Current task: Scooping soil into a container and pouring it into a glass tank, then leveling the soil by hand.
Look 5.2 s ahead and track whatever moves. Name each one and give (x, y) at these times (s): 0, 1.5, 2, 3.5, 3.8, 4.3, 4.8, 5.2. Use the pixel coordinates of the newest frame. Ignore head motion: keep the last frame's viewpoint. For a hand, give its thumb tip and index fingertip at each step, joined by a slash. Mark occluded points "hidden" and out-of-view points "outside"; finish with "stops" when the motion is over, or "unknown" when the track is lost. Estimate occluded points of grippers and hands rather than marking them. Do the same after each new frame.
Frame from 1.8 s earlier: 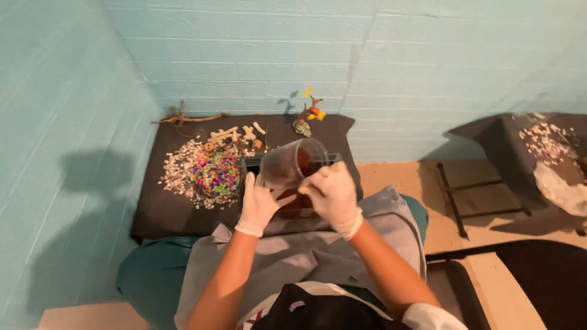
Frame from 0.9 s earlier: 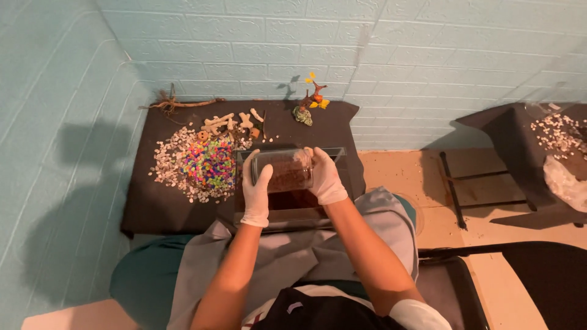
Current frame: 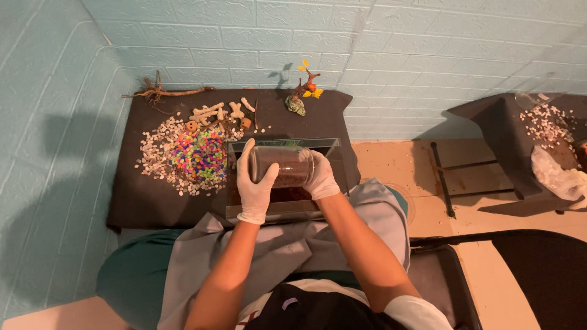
clear plastic jar of soil: (283, 167) (262, 160) (189, 185) (203, 196) (199, 190) stops
left hand: (277, 161)/(254, 140) (221, 161)/(241, 152) (155, 189)/(177, 176) (166, 189)/(186, 182) (165, 178)/(186, 175) (159, 177)/(182, 192) (162, 184)/(179, 203) (163, 189)/(178, 196)
right hand: (308, 150)/(301, 151) (316, 155)/(314, 150) (325, 181)/(321, 179) (255, 214)/(239, 199) (272, 220)/(250, 217) (277, 200)/(262, 173) (304, 190)/(300, 178) (325, 193)/(325, 192)

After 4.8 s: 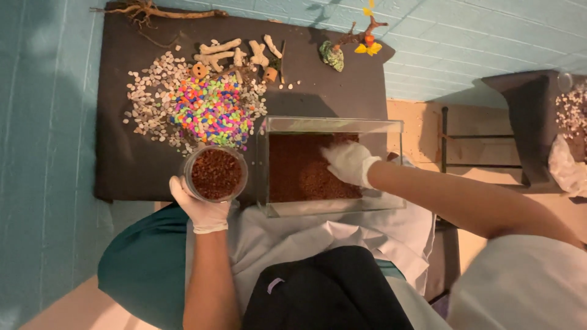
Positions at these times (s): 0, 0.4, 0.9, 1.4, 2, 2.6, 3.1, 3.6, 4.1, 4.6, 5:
left hand: (173, 172)/(195, 194) (171, 173)/(191, 182) (171, 172)/(194, 199) (168, 176)/(192, 193) (165, 175)/(189, 199) (168, 173)/(187, 193) (165, 174)/(186, 198) (167, 174)/(190, 197) (165, 174)/(189, 196) (163, 177)/(187, 198) (165, 175)/(187, 204)
right hand: (329, 169)/(325, 153) (347, 170)/(346, 167) (350, 174)/(351, 170) (304, 199)/(300, 199) (294, 190)/(293, 190) (268, 169)/(265, 172) (270, 143)/(265, 144) (341, 171)/(350, 179) (269, 190)/(274, 197) (271, 141)/(264, 139) (329, 144)/(327, 151)

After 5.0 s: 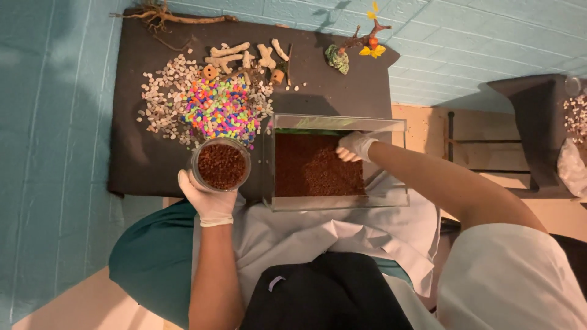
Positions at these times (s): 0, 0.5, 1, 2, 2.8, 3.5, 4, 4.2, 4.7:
clear plastic jar of soil: (220, 166) (220, 164) (217, 166) (216, 166) (218, 169) (339, 161) (346, 166) (347, 167) (338, 161)
left hand: (183, 164)/(203, 193) (181, 161)/(205, 188) (177, 164)/(198, 185) (177, 165)/(196, 178) (177, 178)/(199, 159) (321, 160)/(306, 129) (343, 163)/(315, 132) (344, 161)/(316, 131) (321, 154)/(303, 131)
right hand: (337, 144)/(335, 152) (362, 185)/(360, 183) (270, 195)/(274, 197) (306, 169)/(305, 172) (364, 168)/(352, 175) (372, 120)/(356, 119) (354, 130)/(353, 136) (346, 132)/(344, 131) (352, 128)/(344, 123)

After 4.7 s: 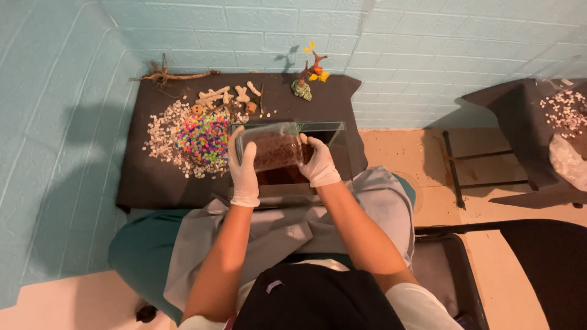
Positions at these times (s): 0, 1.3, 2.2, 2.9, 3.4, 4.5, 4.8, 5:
clear plastic jar of soil: (271, 147) (231, 142) (237, 150) (242, 151) (238, 143) (234, 145) stops
left hand: (252, 139)/(243, 127) (195, 149)/(218, 142) (202, 153)/(219, 140) (201, 155)/(217, 140) (195, 149)/(215, 136) stops
right hand: (308, 136)/(303, 134) (257, 166)/(256, 160) (258, 193)/(251, 180) (273, 205)/(260, 202) (267, 193)/(264, 198) (310, 198)/(314, 195) (290, 201)/(297, 206) (270, 192)/(274, 196)

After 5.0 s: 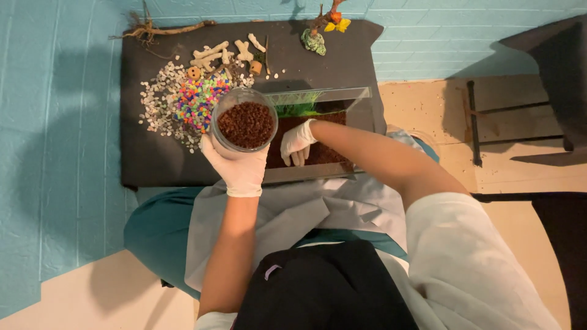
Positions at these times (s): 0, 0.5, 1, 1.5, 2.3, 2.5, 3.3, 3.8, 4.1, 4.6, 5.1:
clear plastic jar of soil: (244, 123) (256, 120) (282, 126) (294, 129) (286, 123) (278, 121) (256, 117) (241, 124) (216, 119) (220, 119) (222, 116)
left hand: (201, 132)/(224, 112) (212, 123)/(226, 108) (260, 123)/(248, 100) (291, 130)/(263, 99) (274, 123)/(251, 99) (257, 122)/(239, 101) (215, 131)/(225, 108) (196, 135)/(215, 109) (184, 138)/(216, 116) (185, 133)/(212, 113) (188, 134)/(215, 111)
right hand: (284, 163)/(288, 166) (316, 113)/(315, 121) (330, 104)/(319, 104) (316, 109)/(311, 111) (333, 109)/(328, 103) (328, 110)/(323, 103) (324, 107)/(310, 100) (291, 128)/(289, 130) (323, 143)/(327, 144) (272, 169)/(280, 172) (263, 173)/(269, 175)

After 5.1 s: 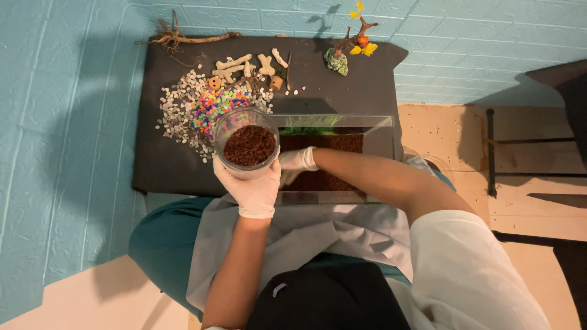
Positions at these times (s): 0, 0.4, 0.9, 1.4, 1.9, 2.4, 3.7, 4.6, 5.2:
clear plastic jar of soil: (247, 142) (249, 142) (250, 142) (252, 144) (255, 144) (258, 144) (308, 158) (321, 167) (325, 169)
left hand: (212, 159)/(240, 136) (217, 160)/(241, 139) (219, 163)/(243, 143) (219, 161)/(247, 143) (221, 162)/(245, 144) (225, 159)/(245, 141) (295, 162)/(274, 129) (318, 170)/(287, 133) (327, 181)/(281, 129)
right hand: (279, 197)/(283, 198) (328, 192)/(331, 191) (305, 166)/(308, 171) (319, 193)/(329, 198) (292, 181)/(298, 172) (312, 168)/(293, 151) (339, 128)/(334, 131) (327, 158)/(333, 143) (326, 150)/(328, 139)

